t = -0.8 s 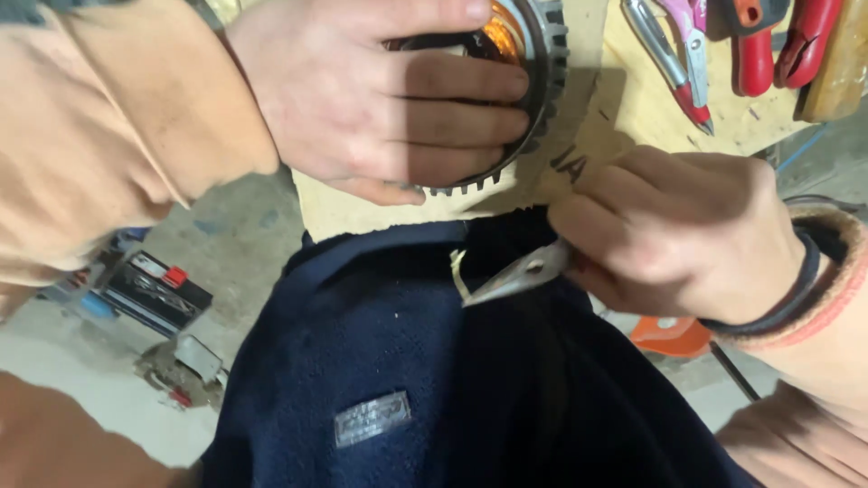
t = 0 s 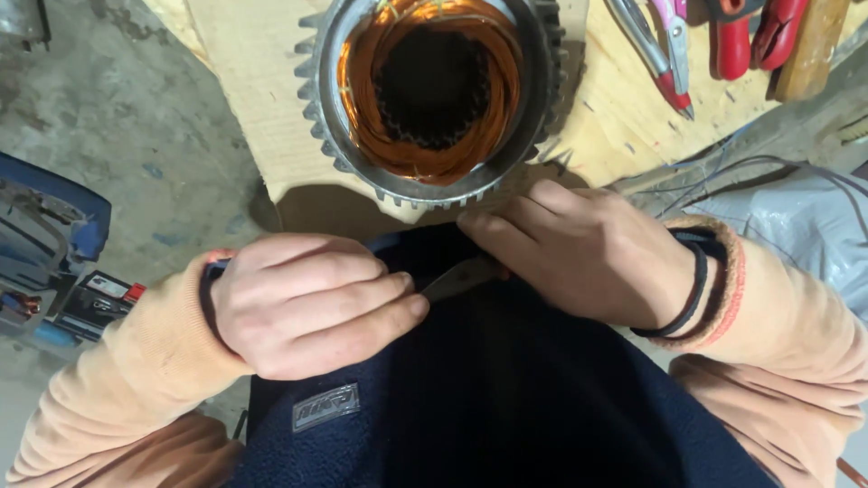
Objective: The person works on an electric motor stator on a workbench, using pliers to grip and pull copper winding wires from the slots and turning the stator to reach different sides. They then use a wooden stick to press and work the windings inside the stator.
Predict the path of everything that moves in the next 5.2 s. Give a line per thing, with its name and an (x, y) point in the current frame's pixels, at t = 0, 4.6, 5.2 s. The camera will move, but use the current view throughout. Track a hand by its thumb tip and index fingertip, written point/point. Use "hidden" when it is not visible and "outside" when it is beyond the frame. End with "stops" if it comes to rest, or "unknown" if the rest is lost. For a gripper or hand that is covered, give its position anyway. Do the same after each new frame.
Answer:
motor stator with copper windings: (430, 81) (420, 71) (442, 61)
red-handled long-nose pliers: (481, 271) (547, 72) (727, 248)
left hand: (398, 308)/(413, 298) (455, 171)/(441, 169) (443, 163)/(433, 168)
right hand: (511, 266)/(474, 224) (599, 15)/(605, 11) (721, 240)/(722, 170)

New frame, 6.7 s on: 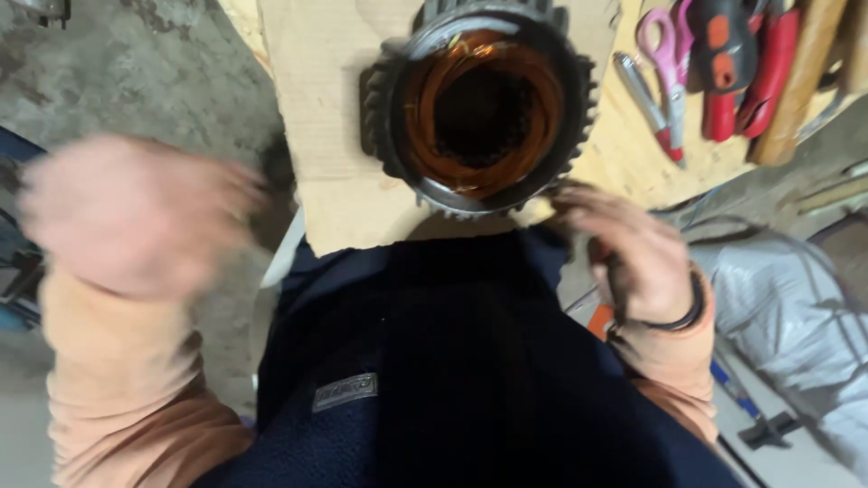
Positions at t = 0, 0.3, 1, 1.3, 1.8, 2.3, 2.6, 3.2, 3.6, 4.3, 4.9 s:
motor stator with copper windings: (481, 111) (481, 111) (437, 111) (427, 99) (413, 44) (396, 45) (397, 43) (397, 47) (405, 71) (396, 68) (362, 66)
red-handled long-nose pliers: (613, 271) (613, 240) (545, 212) (553, 158) (508, 156) (510, 144) (509, 141) (493, 140) (492, 155) (495, 157) (487, 223)
left hand: (223, 202)/(232, 200) (29, 120)/outside (288, 183)/outside (310, 220)/(359, 36) (385, 132)/(428, 122) (392, 128)/(440, 101) (387, 129)/(439, 100) (379, 141)/(433, 112) (399, 148)/(438, 133) (401, 147)/(417, 139) (388, 165)/(415, 143)
right hand: (591, 243)/(570, 217) (576, 224)/(580, 196) (479, 199)/(572, 112) (505, 176)/(560, 69) (586, 133)/(577, 67) (594, 145)/(589, 76) (593, 147)/(586, 72) (599, 143)/(573, 80) (537, 133)/(541, 86) (549, 131)/(522, 104) (514, 181)/(502, 169)

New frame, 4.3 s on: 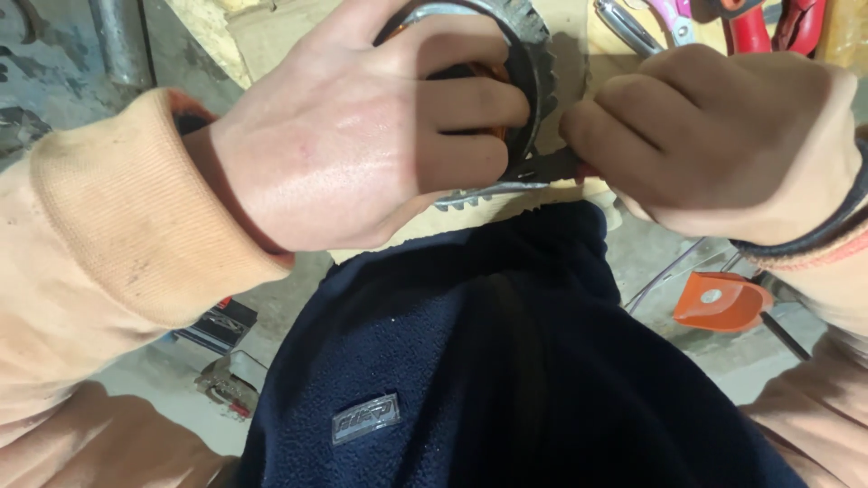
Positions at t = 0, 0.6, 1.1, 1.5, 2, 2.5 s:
motor stator with copper windings: (434, 92) (405, 91) (422, 82) (442, 110) (465, 129) (504, 153)
red-handled long-nose pliers: (556, 165) (557, 235) (558, 251) (560, 247) (568, 252) (559, 242)
pale scrap of winding tie: hidden (503, 268) (514, 285) (521, 279) (524, 286) (509, 267)
left hand: (446, 175)/(461, 164) (435, 194)/(459, 169) (431, 194)/(422, 138) (448, 220)/(459, 164) (481, 194)/(470, 189) (464, 224)/(475, 196)
right hand: (621, 125)/(581, 102) (585, 186)/(569, 174) (552, 218)/(544, 206) (547, 213)/(543, 209) (556, 216)/(551, 210) (554, 224)/(550, 196)

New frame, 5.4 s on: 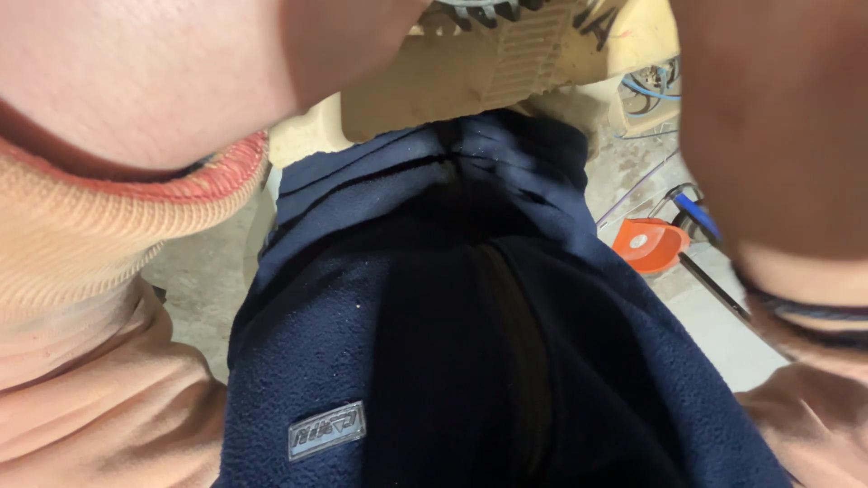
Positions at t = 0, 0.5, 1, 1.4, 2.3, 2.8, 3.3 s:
red-handled long-nose pliers: hidden hidden (569, 73) (459, 115) (530, 109) outside outside

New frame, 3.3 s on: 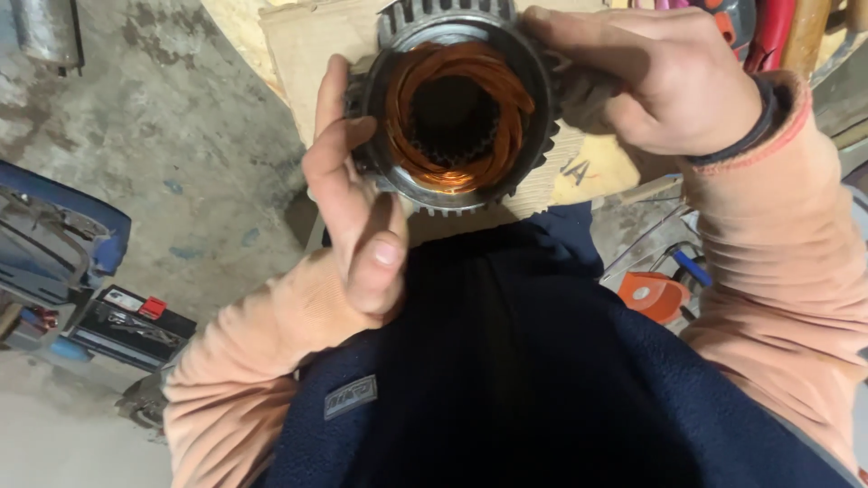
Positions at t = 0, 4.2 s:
red-handled long-nose pliers: (583, 88) (612, 181)
right hand: (625, 72)/(554, 30) (587, 165)/(577, 154)

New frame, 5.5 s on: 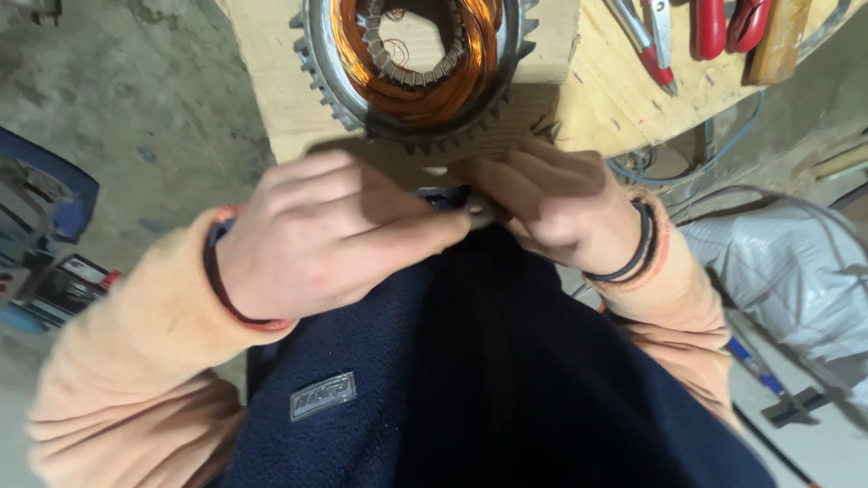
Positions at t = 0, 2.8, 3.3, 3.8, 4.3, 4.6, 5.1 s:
motor stator with copper windings: (414, 41) (490, 84) (487, 64) (443, 35) (410, 36) (433, 34) (409, 36)
red-handled long-nose pliers: (484, 211) hidden hidden (518, 59) (539, 50) (563, 48) (646, 189)
left hand: (432, 246)/(463, 220) (455, 93)/(479, 74) (437, 98)/(446, 84) (455, 115)/(441, 97) (441, 108)/(433, 101) (462, 100)/(446, 121) (413, 88)/(411, 84)

